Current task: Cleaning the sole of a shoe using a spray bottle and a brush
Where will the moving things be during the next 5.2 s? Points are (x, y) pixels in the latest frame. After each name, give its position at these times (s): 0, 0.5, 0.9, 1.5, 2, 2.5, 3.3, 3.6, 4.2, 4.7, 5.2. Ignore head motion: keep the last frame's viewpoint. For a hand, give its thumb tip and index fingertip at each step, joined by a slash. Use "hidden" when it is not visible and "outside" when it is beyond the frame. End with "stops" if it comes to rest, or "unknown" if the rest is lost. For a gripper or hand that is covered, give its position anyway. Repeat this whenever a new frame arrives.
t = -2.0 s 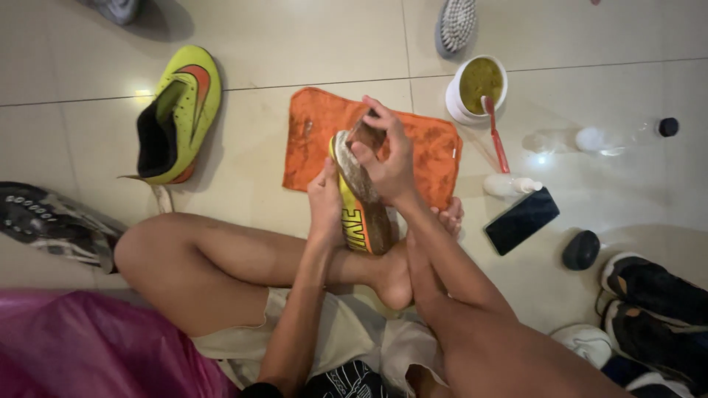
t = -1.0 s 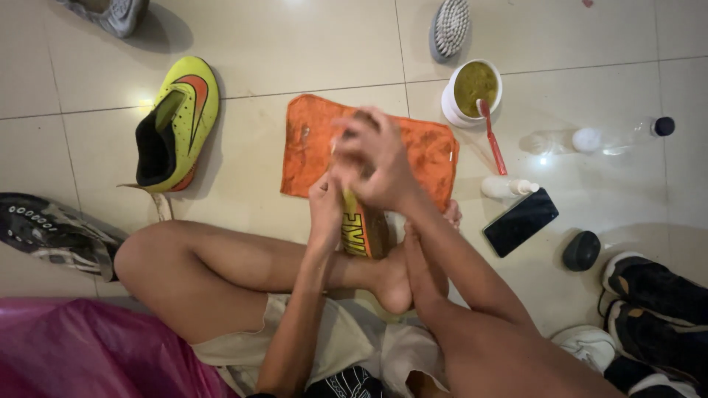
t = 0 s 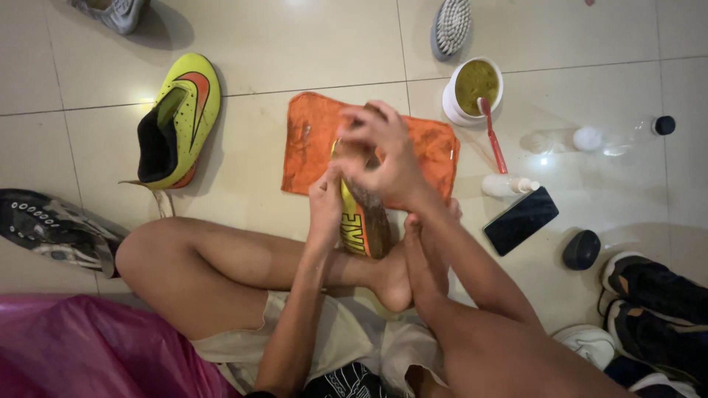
brown wooden scrub brush: (361, 135) (351, 151) (358, 143) (367, 137) (377, 140) (370, 143) (381, 138) (379, 143) (370, 151) (369, 159) (377, 156)
left hand: (332, 161)/(346, 180) (332, 160)/(344, 166) (334, 166)/(346, 163) (322, 164)/(343, 172) (330, 161)/(348, 179) stops
right hand: (333, 166)/(337, 135) (326, 190)/(331, 160) (336, 172)/(341, 145) (348, 149)/(351, 123) (356, 158)/(363, 130) (348, 178)/(349, 151) (355, 159)/(361, 132) (358, 159)/(364, 134) (343, 181)/(352, 156) (341, 191)/(346, 164) (352, 188)/(357, 165)

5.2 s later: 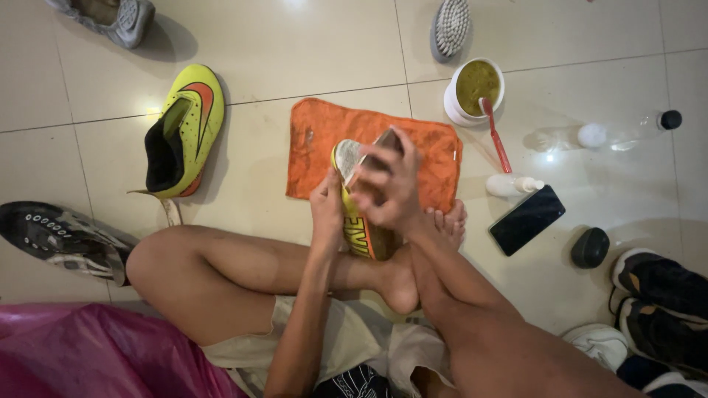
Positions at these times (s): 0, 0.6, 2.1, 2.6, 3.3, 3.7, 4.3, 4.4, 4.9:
brown wooden scrub brush: (374, 161) (390, 154) (384, 161) (375, 160) (378, 154) (370, 161) (379, 153) stops
right hand: (350, 193)/(354, 171) (362, 175)/(373, 155) (359, 176)/(369, 156) (345, 189)/(355, 169) (350, 177)/(360, 160) (343, 188)/(352, 172) (351, 174)/(362, 159) stops

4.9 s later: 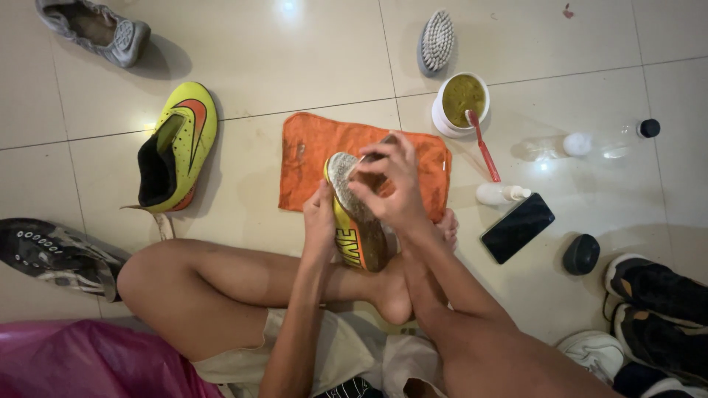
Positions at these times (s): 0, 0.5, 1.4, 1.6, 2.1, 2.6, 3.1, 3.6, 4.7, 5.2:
brown wooden scrub brush: (374, 165) (373, 169) (379, 161) (361, 184) (361, 181) (371, 175) (371, 171) (361, 184) (376, 163) (376, 170)
right hand: (346, 187)/(357, 170) (344, 190)/(357, 177) (351, 187)/(363, 170) (328, 216)/(336, 200) (327, 216)/(335, 200) (337, 201)/(348, 190) (337, 196)/(351, 183) (328, 216)/(340, 198) (343, 182)/(356, 166) (350, 192)/(359, 175)

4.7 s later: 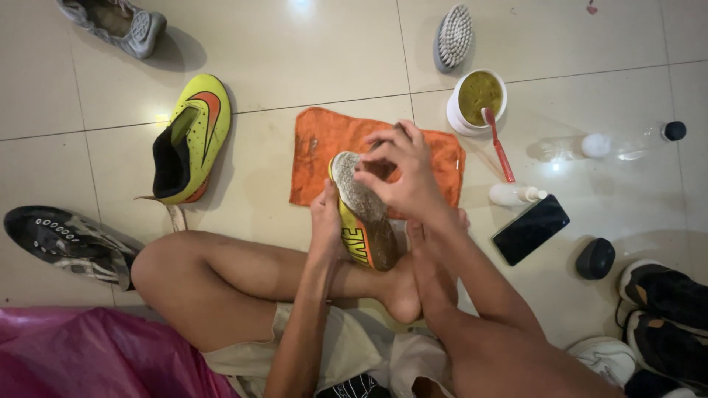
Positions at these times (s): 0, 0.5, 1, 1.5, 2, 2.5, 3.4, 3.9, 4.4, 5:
brown wooden scrub brush: (384, 158) (384, 166) (389, 159) (382, 155) (382, 157) (383, 158) (383, 174) (384, 174) (385, 172) (379, 171)
right hand: (350, 177)/(364, 161) (357, 188)/(367, 171) (362, 178)/(367, 167) (356, 176)/(360, 166) (354, 176)/(360, 164) (357, 178)/(362, 167) (360, 193)/(365, 181) (360, 193)/(366, 182) (361, 190)/(366, 180) (355, 187)/(359, 175)

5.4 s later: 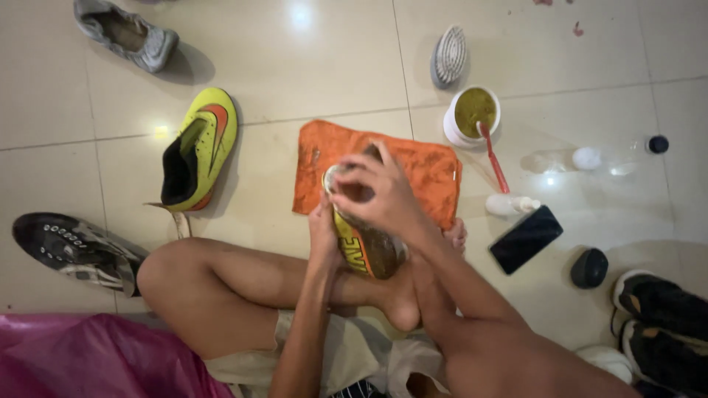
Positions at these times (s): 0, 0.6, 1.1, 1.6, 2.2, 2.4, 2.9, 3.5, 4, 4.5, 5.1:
yellow Nike soccer shoe: (362, 227) (358, 229) (363, 227) (364, 227) (365, 228) (366, 230) (366, 230) (361, 229) (369, 229) (378, 229) (369, 226)
brown wooden scrub brush: (358, 176) (360, 185) (366, 174) (371, 178) (366, 182) (366, 177) (367, 181) (366, 183) (366, 171) (378, 160) (376, 180)
left hand: (320, 192)/(343, 202) (316, 194)/(337, 209) (322, 195)/(342, 207) (324, 195)/(345, 205) (326, 193)/(346, 206) (332, 195)/(351, 209) (329, 199)/(347, 211) (326, 197)/(344, 209) (347, 188)/(358, 199) (352, 191)/(360, 211) (332, 188)/(354, 205)
right hand: (334, 196)/(336, 180) (335, 208)/(342, 187) (339, 189)/(356, 162) (352, 208)/(359, 161) (345, 208)/(354, 168) (343, 203)/(353, 160) (347, 206)/(356, 166) (349, 205)/(356, 165) (345, 189)/(360, 155) (356, 190)/(367, 143) (356, 210)/(367, 168)

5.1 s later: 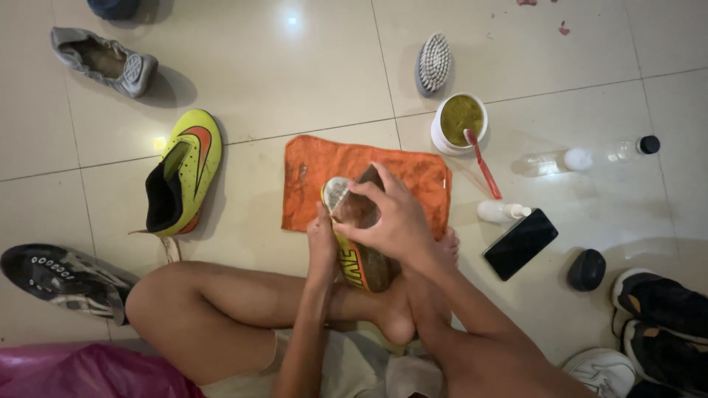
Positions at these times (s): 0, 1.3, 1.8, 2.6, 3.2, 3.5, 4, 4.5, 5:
brown wooden scrub brush: (358, 200) (362, 205) (368, 205) (356, 192) (355, 209) (367, 219) (370, 229) (367, 200) (371, 205)
left hand: (316, 205)/(340, 220) (314, 207)/(340, 222) (322, 207)/(345, 225) (318, 208)/(340, 226) (311, 210)/(337, 223) (305, 208)/(331, 217) (300, 204)/(325, 214) (302, 207)/(330, 216) (296, 209)/(322, 218)
right hand: (339, 232)/(349, 187) (347, 238)/(351, 191) (354, 238)/(358, 193) (332, 214)/(347, 172) (342, 238)/(348, 196) (350, 249)/(356, 207) (353, 253)/(360, 218) (346, 223)/(358, 186) (349, 228)/(365, 194)

